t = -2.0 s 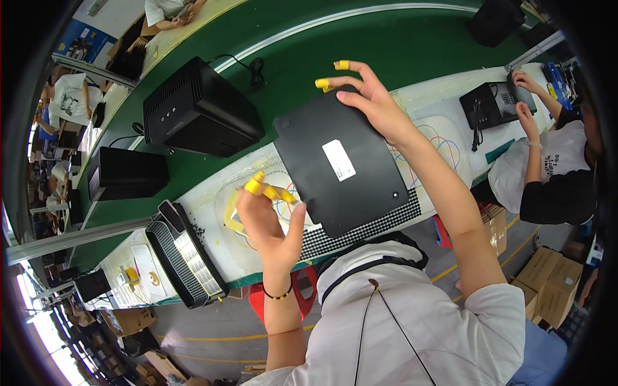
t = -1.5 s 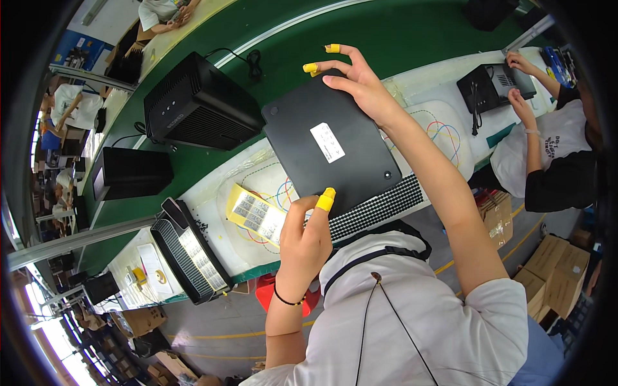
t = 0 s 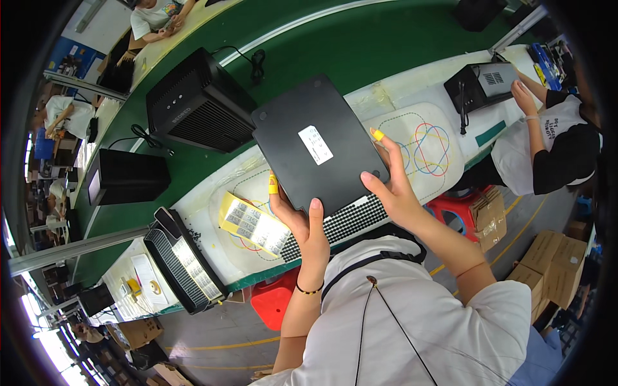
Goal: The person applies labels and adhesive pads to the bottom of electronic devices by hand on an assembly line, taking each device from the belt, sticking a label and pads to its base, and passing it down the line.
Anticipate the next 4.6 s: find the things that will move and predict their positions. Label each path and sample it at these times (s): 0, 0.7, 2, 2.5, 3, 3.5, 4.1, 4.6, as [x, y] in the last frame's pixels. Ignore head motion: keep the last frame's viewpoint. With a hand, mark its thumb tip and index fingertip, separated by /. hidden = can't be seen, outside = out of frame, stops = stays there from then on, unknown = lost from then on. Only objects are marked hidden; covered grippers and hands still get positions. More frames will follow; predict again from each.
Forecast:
black box-shaped electronic device: [319, 147] [337, 135] hidden [436, 98] stops
black box-shaped electronic device: [199, 102] [199, 102] [239, 116] [275, 158] [342, 132] [332, 142] [300, 159] [279, 178]
left hand: [317, 200]/[273, 179] [332, 190]/[284, 175] [226, 155]/[206, 147] [248, 190]/[251, 173] [344, 201]/[287, 157] [340, 218]/[312, 201] [329, 228]/[326, 219] [321, 230]/[321, 220]
right hand: [364, 182]/[374, 135] [384, 157]/[384, 115] unknown

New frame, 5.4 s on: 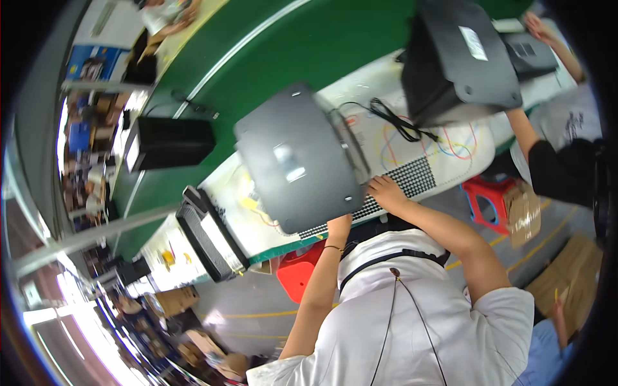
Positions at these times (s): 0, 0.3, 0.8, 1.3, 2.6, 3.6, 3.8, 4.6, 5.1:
black box-shaped electronic device: [299, 159] [299, 159] [299, 159] [299, 159] [302, 160] [303, 158] [302, 160] [305, 159] [317, 156]
left hand: [345, 211]/[345, 203] [355, 204]/[354, 196] [356, 202]/[354, 188] [360, 198]/[359, 194] [246, 132]/[234, 121] [259, 211]/[235, 204] [276, 226]/[255, 221] [291, 231]/[286, 226] [289, 216]/[255, 193]
right hand: [375, 195]/[370, 189] [378, 184]/[375, 178] [383, 181]/[383, 177] [400, 123]/[403, 118] [320, 97]/[317, 92] [361, 200]/[364, 193] [367, 203]/[366, 196] [363, 216]/[356, 196] [361, 194]/[378, 144]

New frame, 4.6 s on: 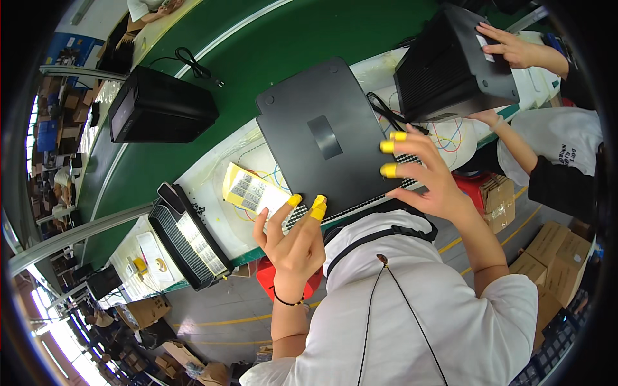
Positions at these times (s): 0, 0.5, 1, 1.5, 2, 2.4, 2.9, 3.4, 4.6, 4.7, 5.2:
black box-shaped electronic device: [325, 140] [335, 138] [343, 134] [330, 134] [330, 134] [330, 134] [331, 141] [331, 140] [407, 80] [433, 64] [448, 59]
black box-shaped electronic device: [161, 107] [161, 107] [161, 107] [161, 107] [161, 107] [161, 107] [161, 107] [161, 107] [161, 107] [161, 107] [192, 76]
yellow sheet of silver labels: [255, 193] [255, 193] [262, 192] [264, 253] [298, 251] [297, 241] [291, 237] [290, 236] [250, 196] stops
silver product label: hidden hidden hidden hidden hidden [325, 247] [330, 138] [329, 138] [418, 65] [453, 47] [486, 40]
left hand: [312, 218]/[311, 211] [308, 202]/[263, 178] [236, 189]/[228, 193] [276, 274]/[263, 273] [289, 260]/[285, 259] [258, 243]/[267, 242] [240, 240]/[254, 239] [236, 238]/[253, 238] [225, 197]/[216, 211] [210, 182]/[198, 194] [151, 82]/[150, 100]
right hand: [390, 197]/[389, 175] [389, 174]/[402, 127] [394, 170]/[409, 121] [282, 269]/[274, 259] [309, 250]/[307, 245] [341, 239]/[345, 237] [329, 128]/[311, 97] [329, 127]/[312, 97] [434, 55]/[435, 37] [469, 42]/[474, 30] [493, 40]/[505, 30]

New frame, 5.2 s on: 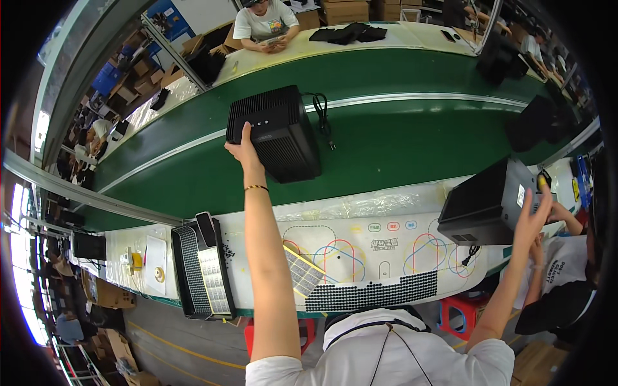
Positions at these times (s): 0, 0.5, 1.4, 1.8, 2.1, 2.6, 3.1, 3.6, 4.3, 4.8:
black box-shaped electronic device: [274, 131] [341, 195] [373, 245] [366, 250] stops
yellow sheet of silver labels: [301, 270] [301, 270] [301, 270] [297, 265] [307, 307] [325, 351] [343, 349] [340, 331] [340, 327] [298, 315]
silver product label: hidden hidden hidden hidden hidden hidden [356, 337] [369, 250] stops
left hand: [248, 123]/[235, 135] [304, 192]/[315, 187] [342, 283]/[324, 249] [277, 250]/[271, 244] [295, 298]/[293, 294] [337, 341]/[329, 335] [335, 351]/[327, 339] [341, 339]/[334, 329] [341, 334]/[333, 325] [280, 298]/[278, 295]
right hand: [527, 195]/[538, 185] [402, 184]/[384, 198] [399, 235]/[389, 227] [432, 238]/[433, 222] [362, 314]/[358, 314] [345, 334]/[346, 332] [370, 338]/[374, 335] [371, 238]/[369, 221] [369, 239]/[368, 222] [366, 230]/[362, 213]

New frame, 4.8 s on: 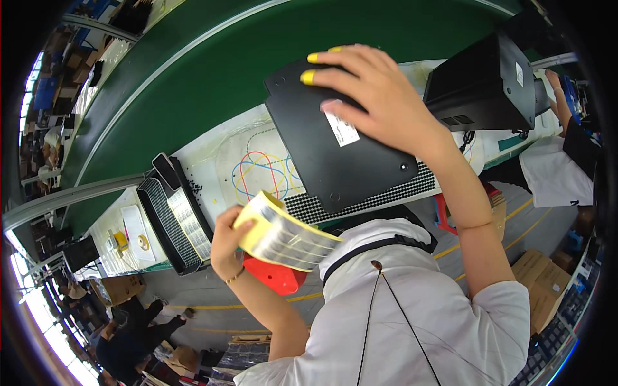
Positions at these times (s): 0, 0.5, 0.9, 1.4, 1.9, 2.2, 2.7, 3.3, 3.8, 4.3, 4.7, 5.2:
yellow sheet of silver labels: [282, 235] [271, 185] stops
left hand: [255, 220]/[252, 218] [331, 202]/[330, 193] [347, 192]/[343, 190] [344, 185]/[342, 176] [289, 185]/[282, 185] [267, 117]/[252, 117] [285, 81]/[267, 75] [271, 87]/[262, 84] [270, 99]/[262, 92] [278, 87]/[263, 75] [280, 87]/[265, 77] [266, 163]/[239, 159]
right hand: [335, 101]/[323, 78] [372, 182]/[373, 176] [366, 183]/[366, 174] [374, 180]/[374, 177] [369, 178]/[367, 174] [369, 171]/[368, 165] [387, 161]/[386, 153] [383, 166]/[386, 160] [393, 109]/[397, 105] [351, 56]/[357, 46] [361, 59]/[362, 50] [403, 160]/[409, 149]

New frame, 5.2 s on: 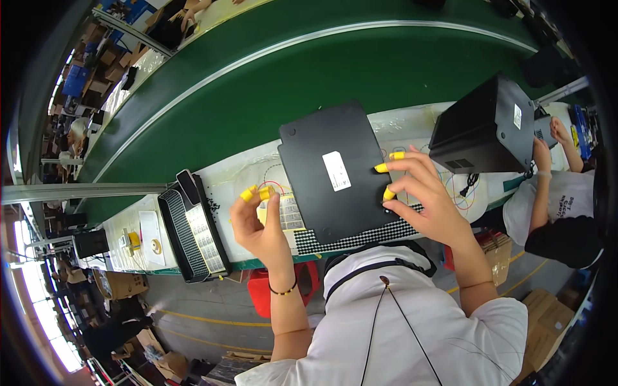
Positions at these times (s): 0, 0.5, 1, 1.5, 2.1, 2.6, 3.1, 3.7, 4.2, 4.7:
black box-shaped electronic device: [337, 172] [336, 171] [335, 167] [344, 162] [413, 139] [423, 135] stops
silver product label: [336, 171] [335, 168] [334, 166] [342, 162] [432, 116] [441, 122] [454, 132] stops
left hand: [275, 197]/[254, 191] [315, 238]/[286, 229] [318, 232]/[313, 229] [335, 219]/[290, 194] unknown
right hand: [390, 204]/[395, 195] [390, 224]/[398, 215] [386, 226]/[394, 214] [394, 167]/[395, 134] [450, 109]/[443, 80] [468, 289]/[446, 262] outside [388, 383]/[372, 378] [347, 287]/[342, 275] [337, 241]/[333, 235]

